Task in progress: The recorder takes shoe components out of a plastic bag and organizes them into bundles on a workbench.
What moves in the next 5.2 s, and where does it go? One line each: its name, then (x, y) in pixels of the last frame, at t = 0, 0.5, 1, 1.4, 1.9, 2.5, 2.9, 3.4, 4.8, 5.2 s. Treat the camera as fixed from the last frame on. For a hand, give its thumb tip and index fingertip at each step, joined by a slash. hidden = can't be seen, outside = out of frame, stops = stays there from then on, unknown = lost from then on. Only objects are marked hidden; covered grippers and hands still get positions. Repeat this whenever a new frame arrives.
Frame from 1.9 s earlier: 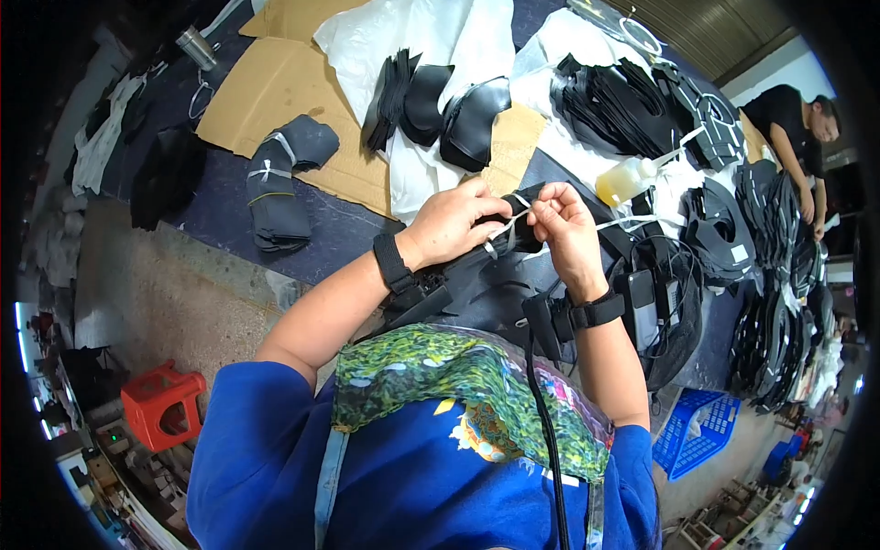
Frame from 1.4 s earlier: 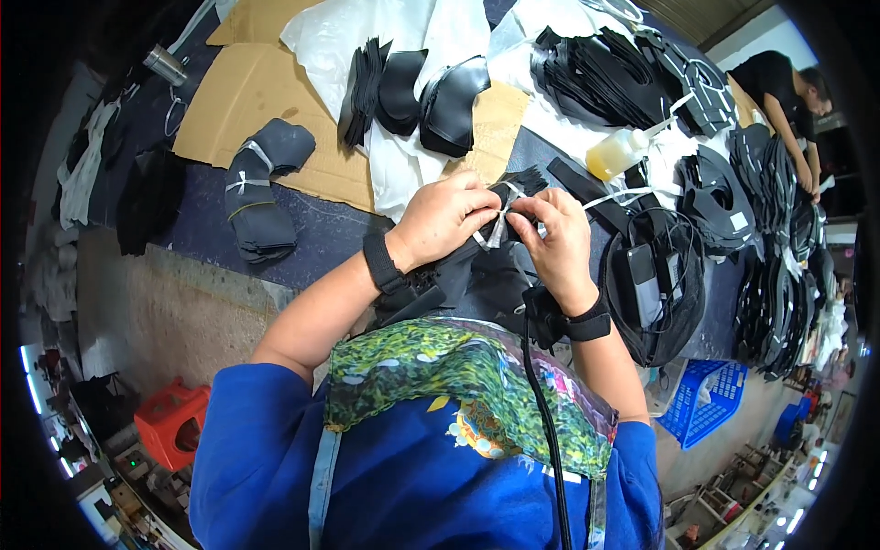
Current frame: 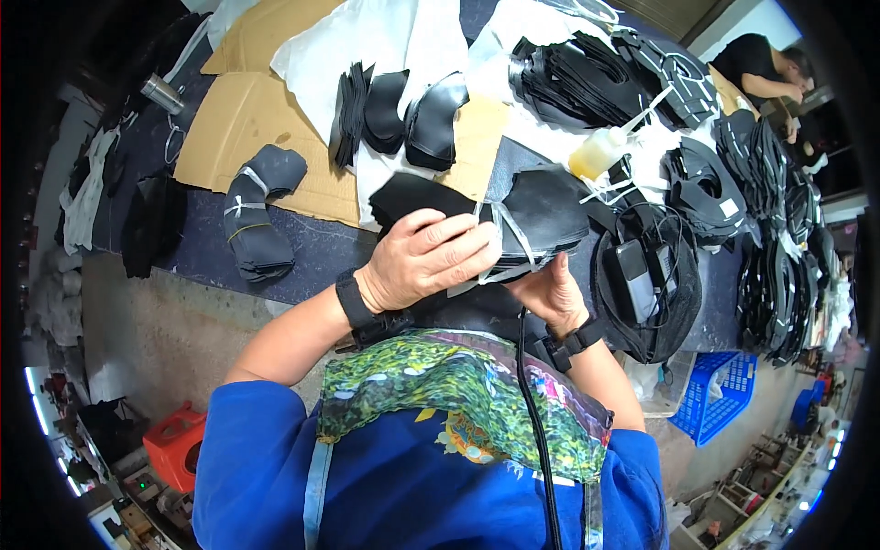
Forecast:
stack of black curved shoe pieces: (492, 227) (513, 242) (476, 217) (431, 198) (471, 239) (486, 273) (487, 275) (484, 281) stops
white plastic tie strip: (500, 231) (519, 247) (466, 211) (429, 184) (464, 226) (481, 266) (482, 268) (493, 269) (502, 256) (502, 258)
left hand: (463, 261)/(494, 250) (455, 295)/(486, 228) (461, 241)/(465, 174) (393, 199)/(460, 207) (456, 244)/(458, 212) (479, 295)/(468, 231) (477, 296)/(470, 229) (484, 272)/(487, 258) (494, 262)/(495, 255) (495, 265)/(491, 260)
right hand: (562, 255)/(511, 229) (573, 260)/(534, 229) (604, 246)/(535, 208) (529, 265)/(514, 252) (528, 254)/(523, 242) (495, 259)/(494, 247) (495, 273)/(498, 264) (503, 268)/(506, 261) (506, 261)/(511, 257) (508, 266)/(515, 264)

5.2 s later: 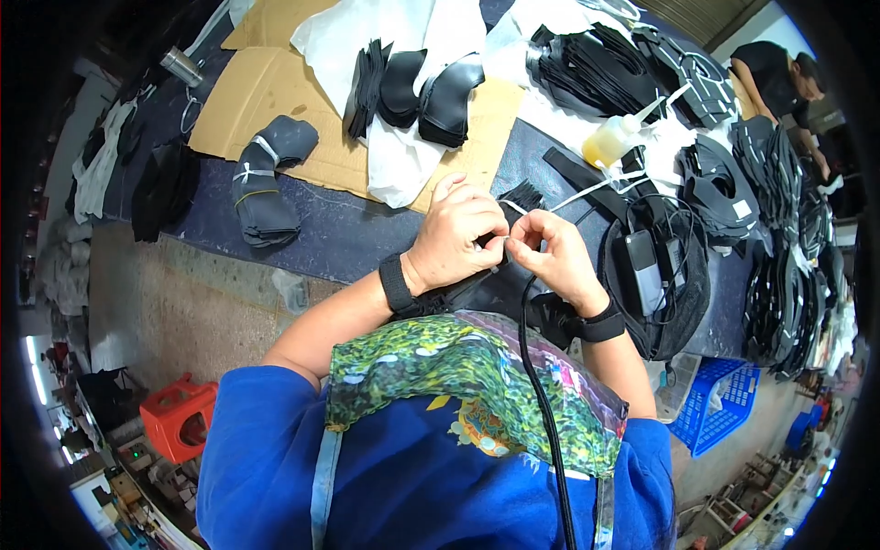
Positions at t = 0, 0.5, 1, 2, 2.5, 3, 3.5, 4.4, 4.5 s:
stack of black curved shoe pieces: (492, 258) (491, 256) (495, 259) (491, 254) (497, 258) (463, 223) (467, 223) (471, 240) (464, 223)
white plastic tie strip: (507, 234) (508, 231) (518, 231) (520, 236) (522, 234) (466, 211) (468, 214) (628, 198) (646, 191)
left hand: (500, 240)/(496, 235) (497, 238)/(496, 231) (508, 239)/(504, 234) (509, 248)/(507, 240) (513, 235)/(505, 232) (462, 178)/(466, 189) (470, 247)/(465, 172) (442, 265)/(452, 148) (445, 251)/(442, 140)
right hand: (513, 242)/(520, 241) (514, 236)/(518, 238) (524, 235)/(524, 234) (527, 247)/(525, 239) (528, 254)/(529, 245) (547, 231)/(558, 237) (476, 236)/(480, 232) (749, 162)/(753, 158) (770, 168)/(777, 166)

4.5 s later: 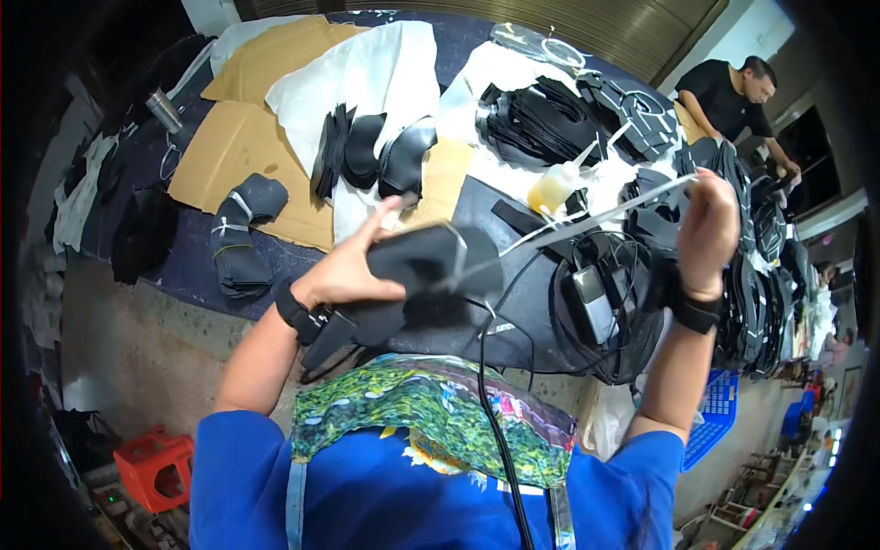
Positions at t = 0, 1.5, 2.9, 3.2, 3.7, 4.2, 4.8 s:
stack of black curved shoe pieces: (418, 272) (370, 272) (350, 262) (352, 268) (339, 273) stops
tied bundle of black curved shoe pieces: (238, 231) (238, 231) (238, 231) (238, 231) (238, 231) (241, 215) (401, 251)
white plastic tie strip: (577, 227) (723, 116) hidden hidden hidden hidden hidden
yellow rubber band: (234, 246) (234, 246) (234, 246) (234, 246) (234, 246) (274, 242) (366, 236)
left hand: (402, 298)/(396, 199) (348, 312)/(324, 248) (318, 267)/(347, 262) (337, 268)/(354, 252) (295, 246)/(267, 222) (247, 242)/(228, 229) (382, 292)/(404, 291)
right hand: (693, 182)/(698, 178) (742, 115)/(729, 118) (628, 210)/(607, 188) (517, 266)/(493, 226) (485, 293)/(475, 283) (480, 295)/(468, 281) (478, 298)/(434, 238)

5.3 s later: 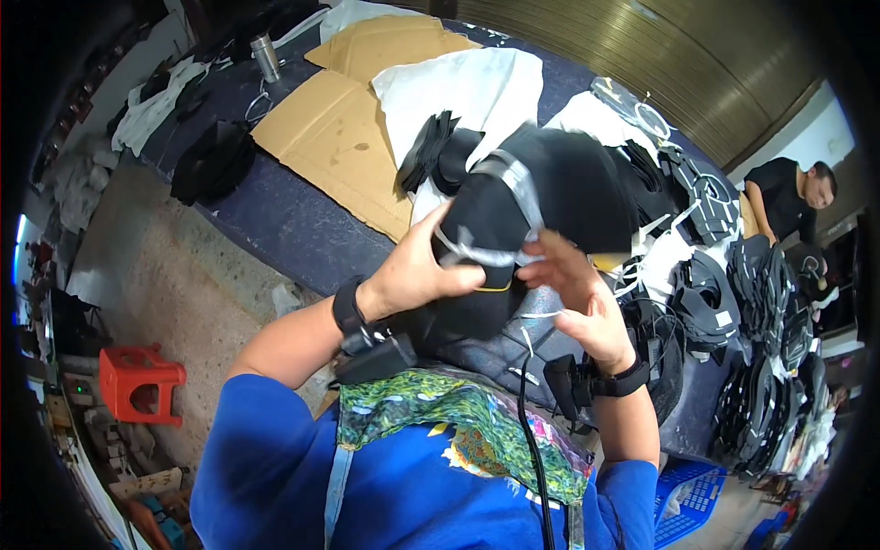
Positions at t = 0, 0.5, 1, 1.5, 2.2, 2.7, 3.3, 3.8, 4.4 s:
tied bundle of black curved shoe pieces: (506, 220) (497, 256) (496, 247) (422, 190) (494, 284) (503, 301) (508, 303) stops
yellow rubber band: (492, 289) (486, 297) (512, 303) (558, 396) hidden hidden hidden hidden hidden
left hand: (478, 269)/(485, 209) (458, 273)/(496, 263) (447, 244)/(494, 254) (411, 201)/(424, 187) (495, 310)/(478, 241) (505, 330)/(495, 259) (506, 332)/(499, 265) (514, 334)/(501, 266) (514, 340)/(503, 266)
right hand: (556, 314)/(542, 238) (528, 305)/(531, 287) (570, 333)/(574, 334) (559, 363)/(563, 362) (499, 294)/(498, 281) (512, 312)/(513, 303) (516, 317)/(516, 301) (520, 324)/(518, 308) (533, 307)/(537, 299)

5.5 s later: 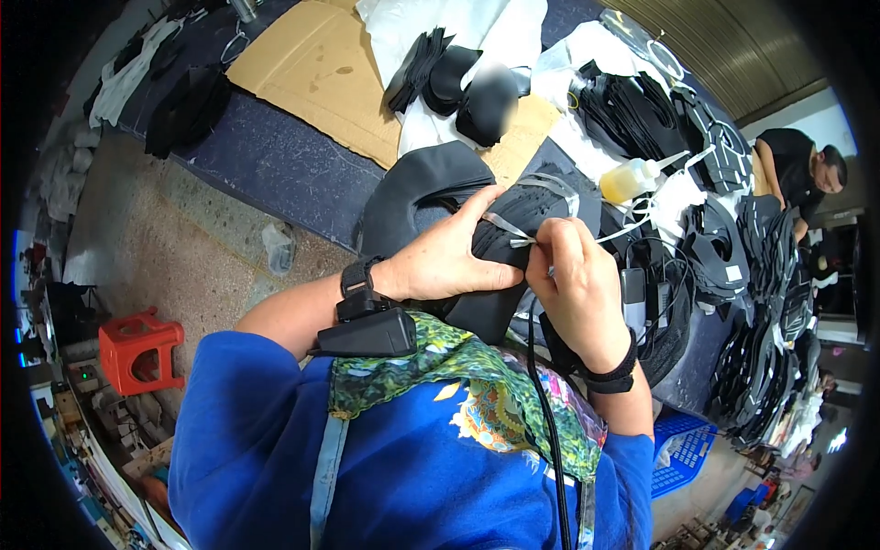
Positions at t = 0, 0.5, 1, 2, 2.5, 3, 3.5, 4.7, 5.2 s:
tied bundle of black curved shoe pieces: (512, 241) (516, 246) (510, 254) (488, 248) stops
left hand: (515, 278)/(507, 191) (515, 281)/(506, 193) (513, 267)/(505, 192) (484, 219)/(486, 214) (481, 219)/(482, 214) (484, 220)/(484, 215) (487, 222)/(488, 217) (487, 223)/(489, 218) (482, 218)/(484, 215)
right hand: (538, 252)/(546, 238) (541, 254)/(554, 246) (531, 253)/(539, 245) (500, 230)/(508, 227) stops

